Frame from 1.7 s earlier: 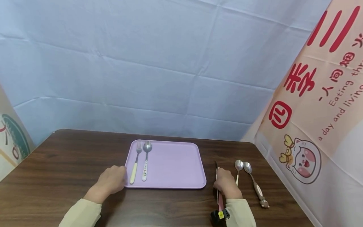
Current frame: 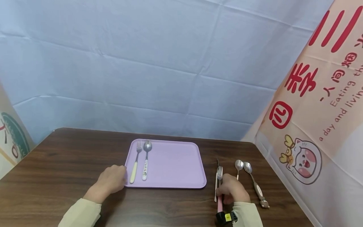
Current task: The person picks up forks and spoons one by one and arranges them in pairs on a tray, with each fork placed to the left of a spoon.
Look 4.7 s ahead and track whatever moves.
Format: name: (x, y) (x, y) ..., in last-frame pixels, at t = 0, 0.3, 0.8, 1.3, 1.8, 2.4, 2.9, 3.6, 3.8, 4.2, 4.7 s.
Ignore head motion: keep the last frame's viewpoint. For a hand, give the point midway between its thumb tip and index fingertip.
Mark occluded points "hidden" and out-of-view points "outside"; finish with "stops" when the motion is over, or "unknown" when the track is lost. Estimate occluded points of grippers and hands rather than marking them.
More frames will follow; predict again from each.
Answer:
pink-handled fork: (220, 189) (221, 188) (222, 187) (223, 186) (226, 182) (227, 181) (225, 175) (224, 174) (223, 174) (217, 172) (204, 168)
slim cream-handled fork: (217, 181) (217, 180) (217, 178) (218, 176) (220, 172) (217, 173) stops
right hand: (225, 193) (226, 191) (227, 189) (229, 188) (230, 185) (232, 186) (231, 180) (229, 178) (230, 179) (223, 177) (210, 171)

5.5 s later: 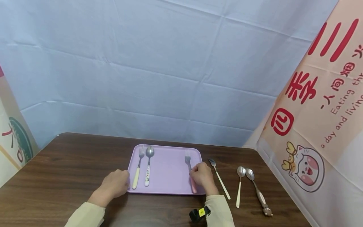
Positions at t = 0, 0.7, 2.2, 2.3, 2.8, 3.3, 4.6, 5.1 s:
pink-handled fork: (191, 172) (181, 172) (166, 169) (165, 168) stops
right hand: (197, 173) (186, 174) (170, 170) (169, 170) (168, 169) (168, 169) (168, 175) (168, 175)

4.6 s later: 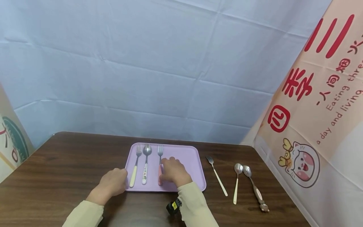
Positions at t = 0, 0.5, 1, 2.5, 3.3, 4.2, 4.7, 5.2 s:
right hand: (166, 173) (166, 173) (173, 172) (207, 172) (223, 173) (234, 180) (237, 181) (237, 183)

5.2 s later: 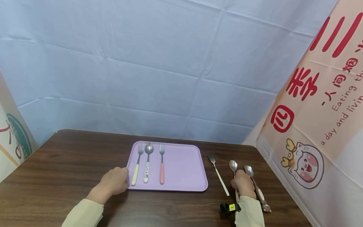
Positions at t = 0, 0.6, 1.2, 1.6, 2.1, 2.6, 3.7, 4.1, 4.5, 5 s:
slim cream-handled spoon: (235, 181) (235, 180) (236, 181) (235, 181) (236, 176) (233, 176) (210, 172) (203, 170) (194, 170) (188, 170)
right hand: (239, 183) (238, 184) (239, 184) (239, 183) (240, 177) (237, 178) (214, 174) (207, 172) (199, 172) (192, 171)

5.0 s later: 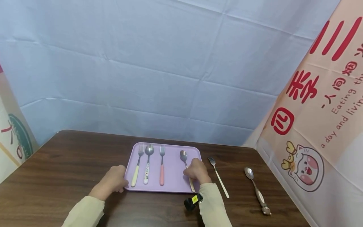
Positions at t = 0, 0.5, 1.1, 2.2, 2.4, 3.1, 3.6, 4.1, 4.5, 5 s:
slim cream-handled spoon: (188, 172) (181, 170) (174, 167) stops
right hand: (193, 172) (186, 170) (179, 168) (176, 166) (176, 166) (176, 167) (174, 167) (173, 166) (175, 167) (187, 166)

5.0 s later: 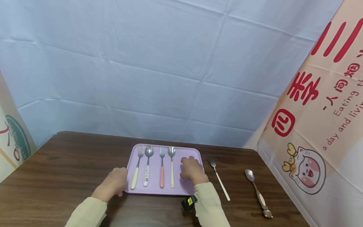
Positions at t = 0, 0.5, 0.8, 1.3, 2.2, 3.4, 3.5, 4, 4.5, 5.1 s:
right hand: (187, 168) (201, 169) (207, 169) (212, 174) (221, 176) (223, 179) (223, 179) (224, 178) (225, 179) (225, 176)

